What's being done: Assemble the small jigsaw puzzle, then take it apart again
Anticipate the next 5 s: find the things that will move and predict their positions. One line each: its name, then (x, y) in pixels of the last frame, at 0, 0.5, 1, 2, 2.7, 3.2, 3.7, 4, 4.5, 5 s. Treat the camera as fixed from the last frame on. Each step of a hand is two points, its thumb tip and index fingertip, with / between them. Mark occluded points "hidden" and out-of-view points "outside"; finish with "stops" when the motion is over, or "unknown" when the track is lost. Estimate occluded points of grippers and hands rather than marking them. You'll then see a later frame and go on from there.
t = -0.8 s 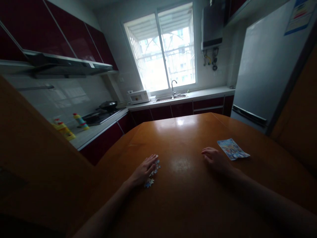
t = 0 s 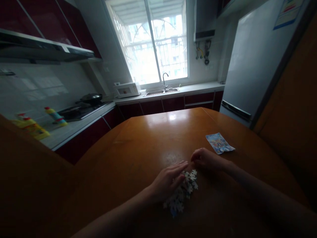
left hand: (186, 179)/(191, 166) (177, 174)/(180, 174) (180, 183)/(180, 181) (181, 184)/(181, 182) (173, 169)/(173, 171) (172, 170)/(173, 172) (178, 176)/(184, 174) (177, 171)/(177, 169) (175, 164)/(174, 167) (174, 162)/(176, 162)
right hand: (196, 162)/(191, 164) (195, 165)/(195, 167) (196, 174)/(195, 171) (188, 161)/(189, 162) (192, 176)/(193, 177) (198, 167)/(200, 169) (187, 175)/(187, 177) (185, 169)/(188, 173) (185, 159)/(186, 163) (186, 171)/(184, 175)

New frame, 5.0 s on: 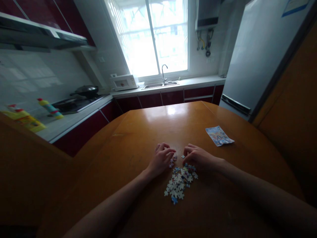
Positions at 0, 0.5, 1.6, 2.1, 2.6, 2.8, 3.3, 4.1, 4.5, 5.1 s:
left hand: (174, 154)/(176, 153) (177, 164)/(179, 161) (175, 161)/(175, 161) (180, 174)/(185, 173) (169, 166)/(166, 169) (165, 166)/(161, 165) (174, 180)/(177, 179) (168, 160)/(168, 162) (176, 180)/(176, 178) (176, 178)/(176, 178)
right hand: (186, 162)/(183, 166) (187, 164)/(183, 166) (205, 155)/(206, 156) (192, 179)/(190, 176) (190, 176)/(193, 178) (189, 175)/(190, 178) (194, 148)/(195, 151) (183, 167)/(178, 164) (192, 166)/(191, 166) (199, 174)/(199, 177)

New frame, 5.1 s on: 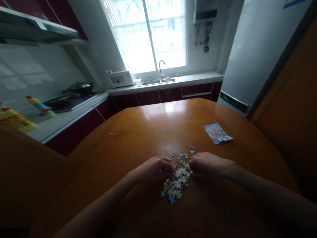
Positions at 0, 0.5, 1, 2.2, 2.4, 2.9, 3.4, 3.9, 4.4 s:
left hand: (173, 177)/(173, 178) (158, 170)/(156, 169) (148, 172)/(142, 169) (157, 175)/(153, 176) (161, 163)/(156, 167) (166, 165)/(162, 170) (181, 184)/(188, 176) (181, 179)/(189, 172) (181, 175)/(184, 173)
right hand: (197, 173)/(197, 175) (204, 177)/(206, 181) (195, 168)/(197, 169) (203, 165)/(203, 169) (206, 167)/(206, 171) (206, 175)/(206, 170) (207, 163)/(205, 165) (192, 174)/(193, 174) (200, 166)/(200, 168)

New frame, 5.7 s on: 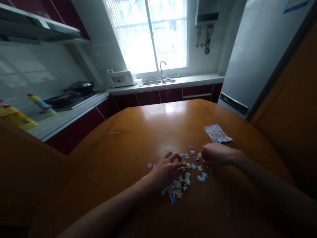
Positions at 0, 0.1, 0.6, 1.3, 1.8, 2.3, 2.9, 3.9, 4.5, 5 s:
left hand: (184, 172)/(188, 169) (184, 174)/(191, 168) (188, 186)/(194, 175) (178, 174)/(183, 171) (163, 196)/(168, 195) (153, 186)/(154, 188) (157, 199)/(165, 197) (167, 193)/(167, 195) (162, 192)/(163, 193) (168, 193)/(167, 193)
right hand: (209, 161)/(207, 164) (204, 159)/(202, 163) (197, 167)/(192, 173) (195, 163)/(190, 169) (195, 188)/(194, 194) (199, 189)/(195, 191) (185, 195)/(183, 200) (186, 181)/(187, 185) (187, 196)/(187, 199) (186, 204)/(186, 210)

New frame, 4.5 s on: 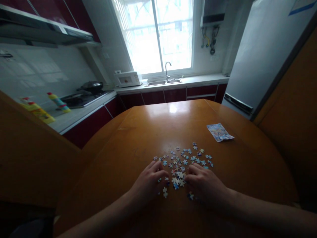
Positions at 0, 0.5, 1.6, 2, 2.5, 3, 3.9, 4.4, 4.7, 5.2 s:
pile of small jigsaw puzzle pieces: (179, 171) (180, 171) (185, 173) (182, 172) (180, 174) (177, 171) (182, 173) (183, 171) (186, 173) (188, 177)
left hand: (167, 180)/(167, 181) (172, 181)/(171, 181) (170, 165)/(168, 169) (153, 172)/(146, 175) (153, 184)/(154, 184) (152, 189)/(153, 188) (158, 173)/(157, 155) (179, 177)/(180, 157) (178, 159)/(180, 146) (183, 175)/(189, 156)
right hand: (189, 184)/(189, 187) (188, 190)/(188, 196) (214, 181)/(218, 189) (211, 171)/(213, 176) (204, 177)/(200, 180) (180, 185)/(182, 189) (198, 143)/(194, 139) (192, 176)/(187, 156) (202, 158)/(199, 146) (198, 183)/(198, 164)

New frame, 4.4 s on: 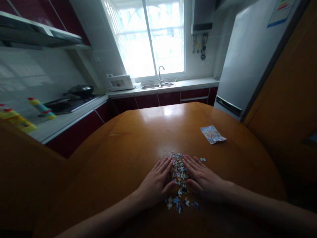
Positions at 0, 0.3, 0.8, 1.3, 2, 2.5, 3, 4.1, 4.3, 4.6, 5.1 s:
pile of small jigsaw puzzle pieces: (179, 177) (181, 179) (183, 182) (178, 182) (177, 188) (185, 193) (185, 192) (185, 190) (185, 190) (182, 193) (184, 198)
left hand: (175, 183)/(175, 161) (173, 164)/(175, 150) (178, 180)/(184, 160) (166, 176)/(167, 157) (170, 192)/(167, 165) (181, 187)/(185, 162) (174, 185)/(179, 162) (173, 162)/(178, 157) (168, 174)/(172, 157) (173, 193)/(174, 162) (178, 206)/(178, 170)
right hand: (188, 181)/(182, 160) (197, 161)/(193, 149) (194, 188)/(193, 168) (189, 177)/(183, 159) (186, 193)/(180, 168) (196, 184)/(186, 163) (202, 190)/(190, 165) (209, 179)/(205, 181) (196, 170)/(187, 163) (182, 189)/(173, 163) (196, 210)/(183, 170)

